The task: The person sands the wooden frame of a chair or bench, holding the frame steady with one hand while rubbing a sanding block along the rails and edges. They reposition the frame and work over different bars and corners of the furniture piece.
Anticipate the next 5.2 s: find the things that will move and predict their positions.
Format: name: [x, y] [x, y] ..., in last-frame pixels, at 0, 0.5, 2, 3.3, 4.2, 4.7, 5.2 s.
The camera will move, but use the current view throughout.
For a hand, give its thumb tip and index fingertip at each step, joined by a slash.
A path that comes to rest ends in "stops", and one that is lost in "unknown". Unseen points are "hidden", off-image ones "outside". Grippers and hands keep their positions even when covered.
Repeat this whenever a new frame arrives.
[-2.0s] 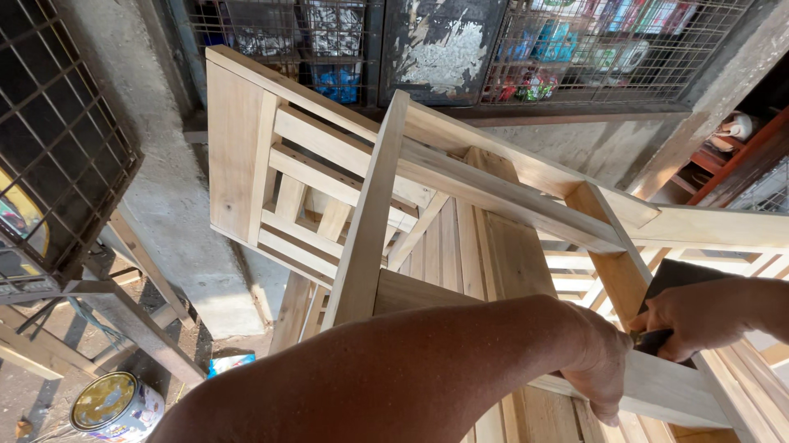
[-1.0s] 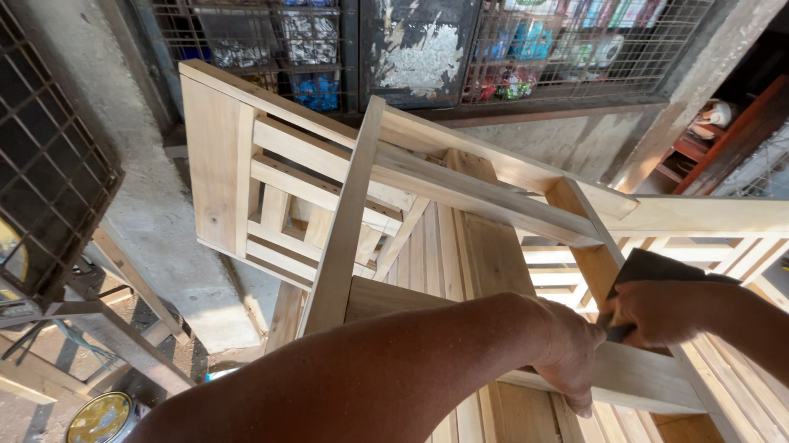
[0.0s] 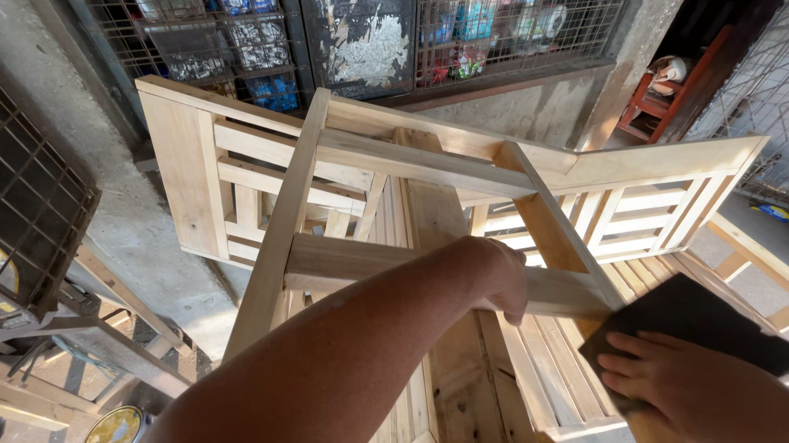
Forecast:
black sandpaper sheet: [684, 326] [664, 322] [653, 339] [664, 323] [654, 322] [666, 336] [664, 425]
right hand: [641, 412]/[616, 389] [606, 403]/[628, 394] [663, 441]/[661, 436] [610, 391]/[621, 382] [637, 422]/[631, 414] [635, 438]/[634, 430] [576, 407]/[595, 419]

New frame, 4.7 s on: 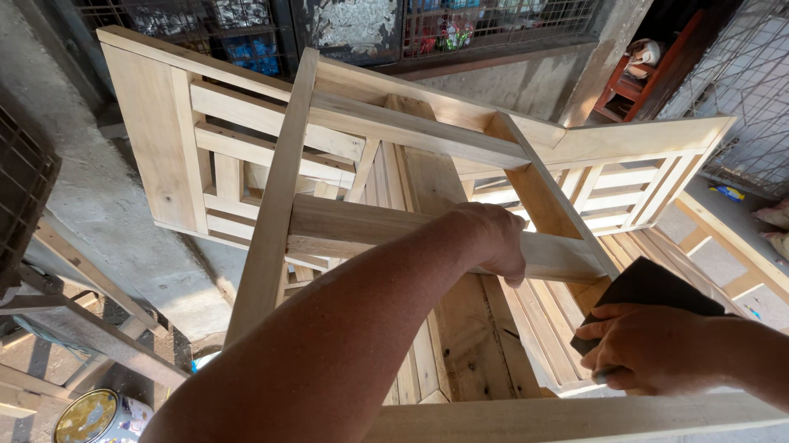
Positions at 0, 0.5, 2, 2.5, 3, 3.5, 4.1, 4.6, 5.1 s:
black sandpaper sheet: [647, 298] [645, 377] [630, 402] [623, 399] [601, 397] [601, 397] [565, 386] [588, 376] [599, 393]
left hand: [513, 287]/[510, 237] [514, 286]/[510, 240] [512, 288]/[515, 232] [510, 289]/[507, 241] [507, 291]/[507, 235] [505, 294]/[503, 242] [529, 282]/[515, 226] [523, 238]/[514, 233] [519, 239]/[510, 238]
right hand: [616, 391]/[615, 385] [565, 364]/[580, 376] [563, 375]/[575, 381] [579, 368]/[598, 378] [586, 378]/[611, 392] [598, 383]/[621, 398] [524, 322]/[546, 349] [500, 297]/[526, 321] [504, 307]/[521, 315]

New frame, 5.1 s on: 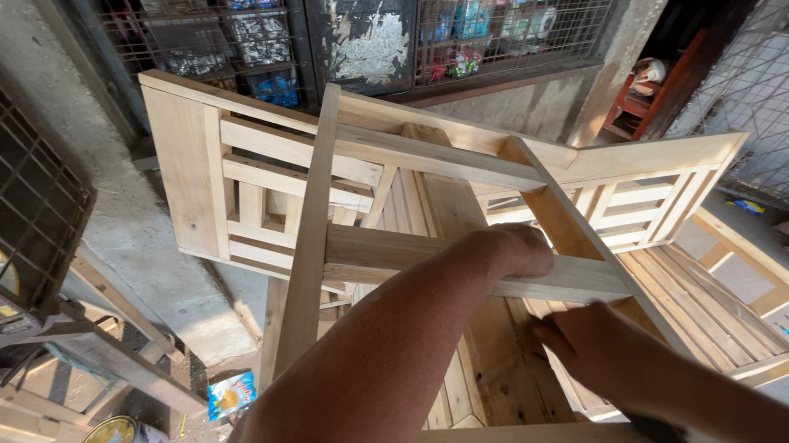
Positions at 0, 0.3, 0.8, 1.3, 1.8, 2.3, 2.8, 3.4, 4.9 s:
black sandpaper sheet: [635, 418] [565, 382] [561, 382] [563, 374] [551, 366] [546, 367] [554, 386] [561, 402] [559, 374]
right hand: [531, 330]/[548, 338] [546, 378]/[578, 397] [556, 394]/[579, 407] [566, 395]/[590, 407] [554, 389]/[589, 407] [547, 388]/[587, 410] [552, 400]/[599, 420] [558, 417]/[611, 437] [526, 360]/[530, 355]

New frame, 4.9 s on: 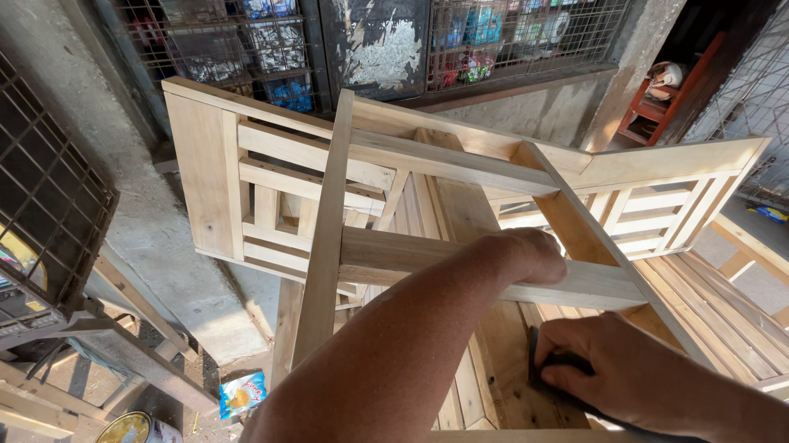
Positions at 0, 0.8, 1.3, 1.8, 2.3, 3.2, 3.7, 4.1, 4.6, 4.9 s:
black sandpaper sheet: [573, 381] [604, 381] [608, 353] [611, 381] [604, 402] [607, 376] [561, 353] [612, 415] [556, 399] [512, 403]
left hand: [560, 273]/[549, 260] [557, 264]/[549, 258] [559, 243]/[556, 248] [567, 240]/[564, 246] [567, 243]/[562, 247] [530, 230]/[517, 231] [514, 246]/[503, 232] [516, 248]/[504, 236] [550, 258]/[514, 247] [554, 264]/[516, 252]
right hand: [539, 366]/[543, 361] [536, 337]/[546, 331] [526, 309]/[537, 305] [533, 336]/[545, 334] [569, 401]/[567, 388] [612, 392]/[632, 390] [559, 374]/[589, 392] [620, 428]/[623, 442] [556, 404]/[562, 416] [534, 393]/[541, 403]

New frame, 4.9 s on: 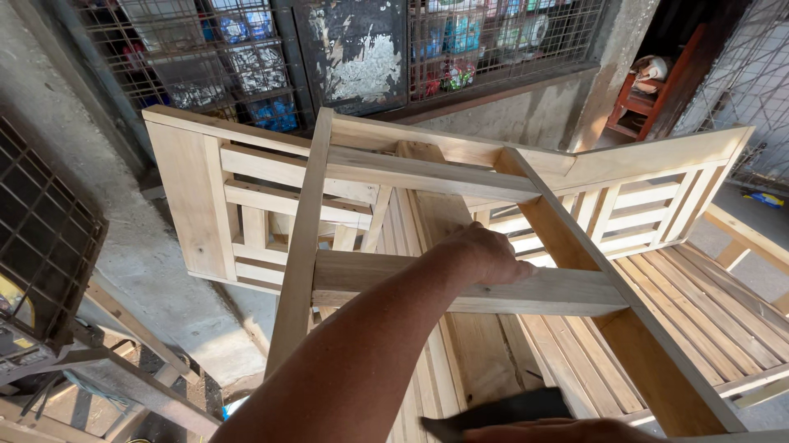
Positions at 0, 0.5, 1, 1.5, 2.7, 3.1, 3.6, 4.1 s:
black sandpaper sheet: [505, 412] [536, 423] [620, 421] [597, 357] outside outside [777, 410] [740, 419]
left hand: [540, 268]/[503, 257] [537, 276]/[492, 270] [540, 304]/[502, 271] [546, 304]/[503, 273] [547, 308]/[497, 281] [539, 330]/[512, 278] [565, 325]/[543, 281] [563, 323]/[547, 281]
right hand: [525, 401]/[535, 411] [574, 421]/[586, 433] [634, 434]/outside [630, 398]/[658, 425] outside outside [786, 432]/[787, 433] outside/[763, 441]

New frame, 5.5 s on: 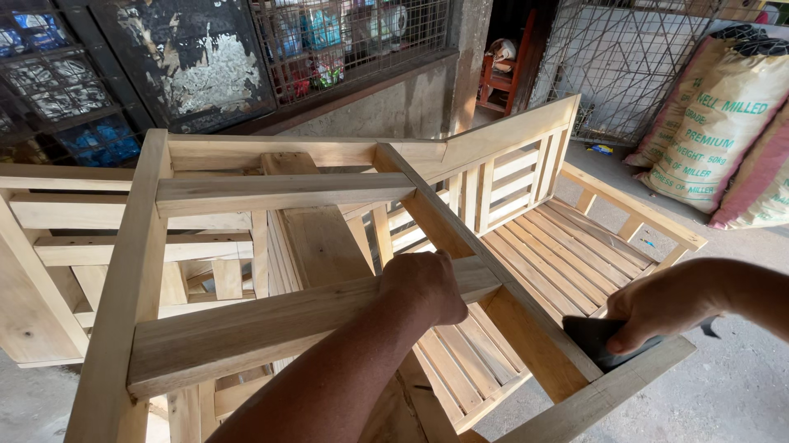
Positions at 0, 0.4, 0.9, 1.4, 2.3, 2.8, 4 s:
black sandpaper sheet: [604, 341] [597, 338] [595, 338] [591, 337] [589, 334] [588, 333] [582, 343]
left hand: [447, 312]/[430, 267] [450, 310]/[433, 265] [438, 316]/[464, 247] [436, 306]/[467, 242] stops
right hand: [610, 358]/[621, 353] [609, 355]/[620, 349] [605, 357]/[616, 351] [599, 358]/[607, 348] [599, 358]/[608, 343] [599, 357]/[609, 346] [599, 363]/[604, 355]

